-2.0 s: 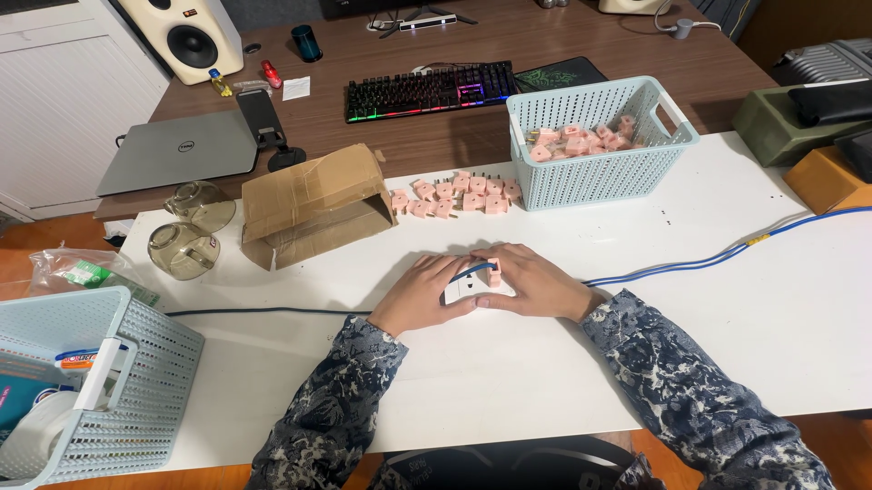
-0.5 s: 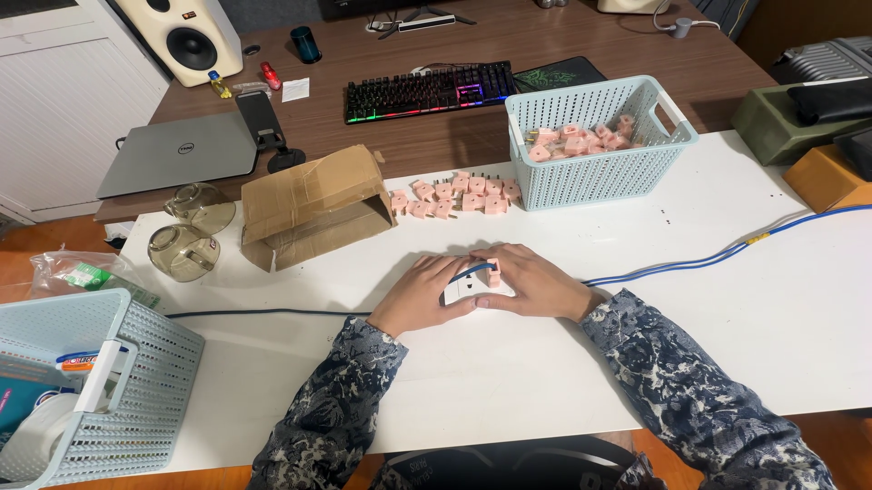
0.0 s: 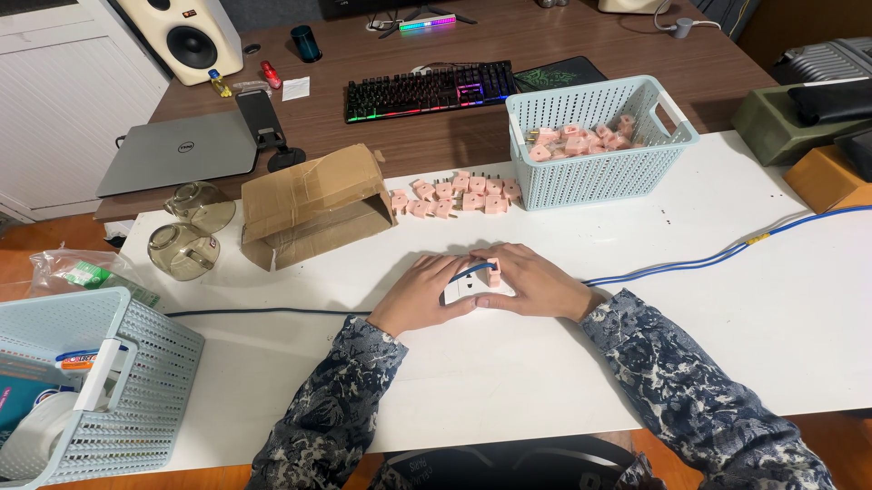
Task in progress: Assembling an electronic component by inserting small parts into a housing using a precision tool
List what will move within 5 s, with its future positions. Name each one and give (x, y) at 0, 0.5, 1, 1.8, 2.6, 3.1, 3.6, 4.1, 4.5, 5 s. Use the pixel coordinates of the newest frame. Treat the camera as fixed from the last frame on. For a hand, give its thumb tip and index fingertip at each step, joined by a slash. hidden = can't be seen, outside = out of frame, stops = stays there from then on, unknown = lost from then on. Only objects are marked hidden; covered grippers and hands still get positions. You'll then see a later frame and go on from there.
right hand: (476, 304)/(472, 255) (476, 304)/(471, 255) (476, 304)/(471, 254) (485, 288)/(475, 244) (506, 252)/(509, 242) (507, 247)/(506, 238) (490, 279)/(486, 258) (484, 279)/(483, 262) stops

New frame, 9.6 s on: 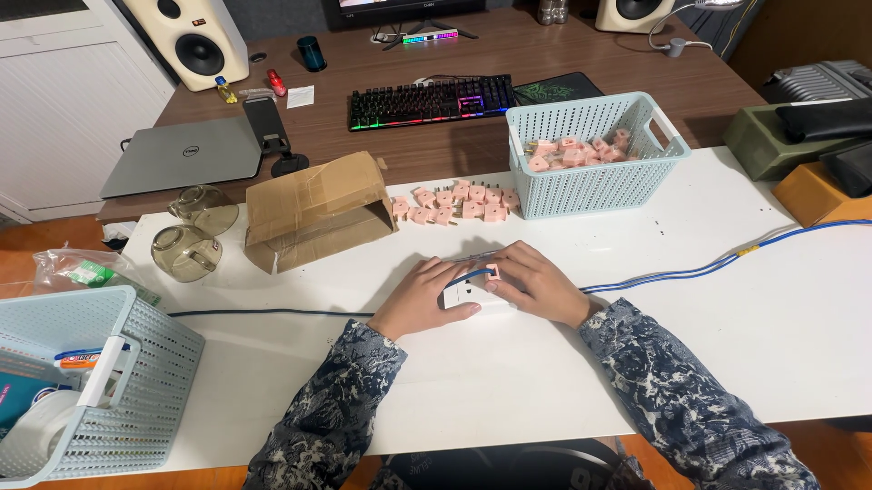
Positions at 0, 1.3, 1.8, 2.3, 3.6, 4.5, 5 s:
right hand: (485, 285)/(484, 269) (485, 285)/(485, 271) (485, 285)/(486, 272) (486, 287)/(485, 273) (486, 285)/(486, 271) (479, 294)/(479, 271) (481, 313)/(481, 272)

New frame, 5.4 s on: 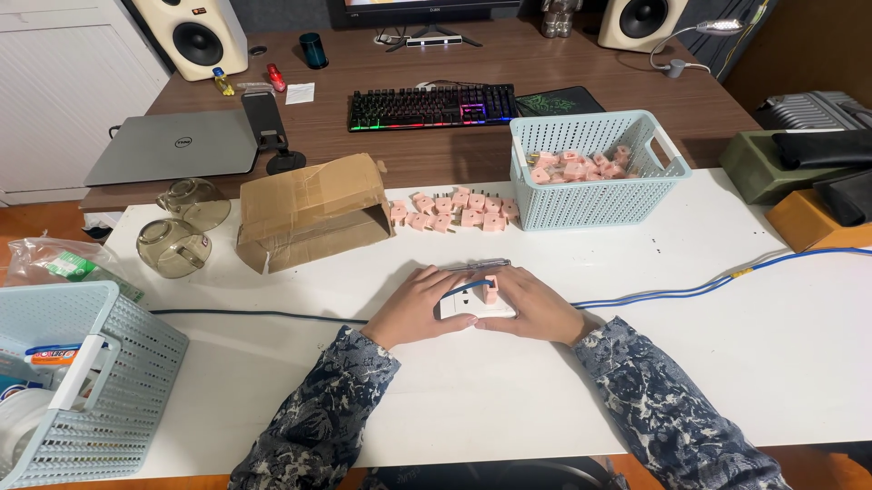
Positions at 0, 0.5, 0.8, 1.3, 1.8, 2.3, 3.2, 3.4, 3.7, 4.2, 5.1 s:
left hand: (474, 321)/(473, 276) (477, 322)/(473, 280) (478, 323)/(474, 280) (478, 323)/(474, 279) (478, 323)/(471, 283) (475, 322)/(465, 282) (478, 310)/(466, 273) (477, 310)/(462, 274) (476, 316)/(462, 278) (473, 320)/(472, 272) (451, 298)/(454, 278)
right hand: (475, 325)/(479, 286) (476, 326)/(482, 293) (477, 326)/(479, 291) (476, 326)/(475, 286) (484, 297)/(478, 287) (484, 288)/(475, 281) (487, 300)/(467, 281) (481, 296)/(469, 273) (476, 304)/(465, 271) (473, 318)/(468, 267) (476, 313)/(479, 255)

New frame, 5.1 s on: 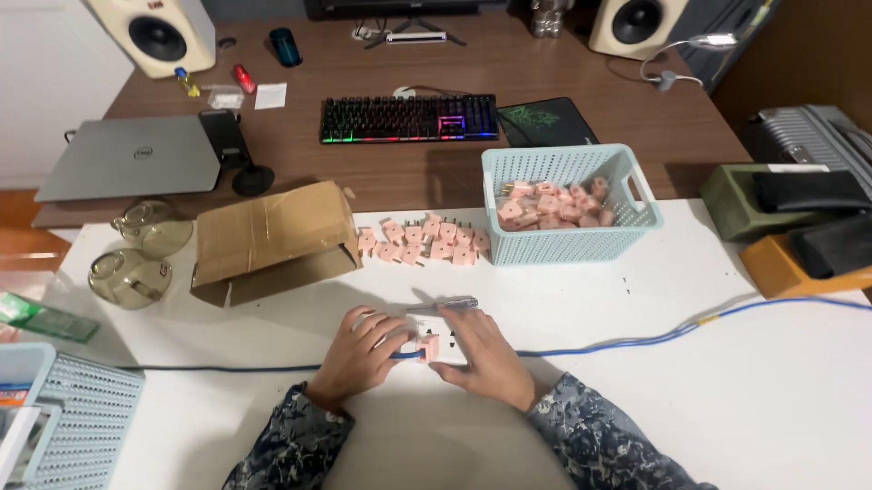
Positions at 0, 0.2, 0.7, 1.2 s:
pink plug with blue cable: (429, 348) (425, 346) (431, 332) (421, 317)
left hand: (410, 354)/(413, 333) (409, 353)/(409, 331) (412, 345)/(413, 325) (402, 330)/(404, 313)

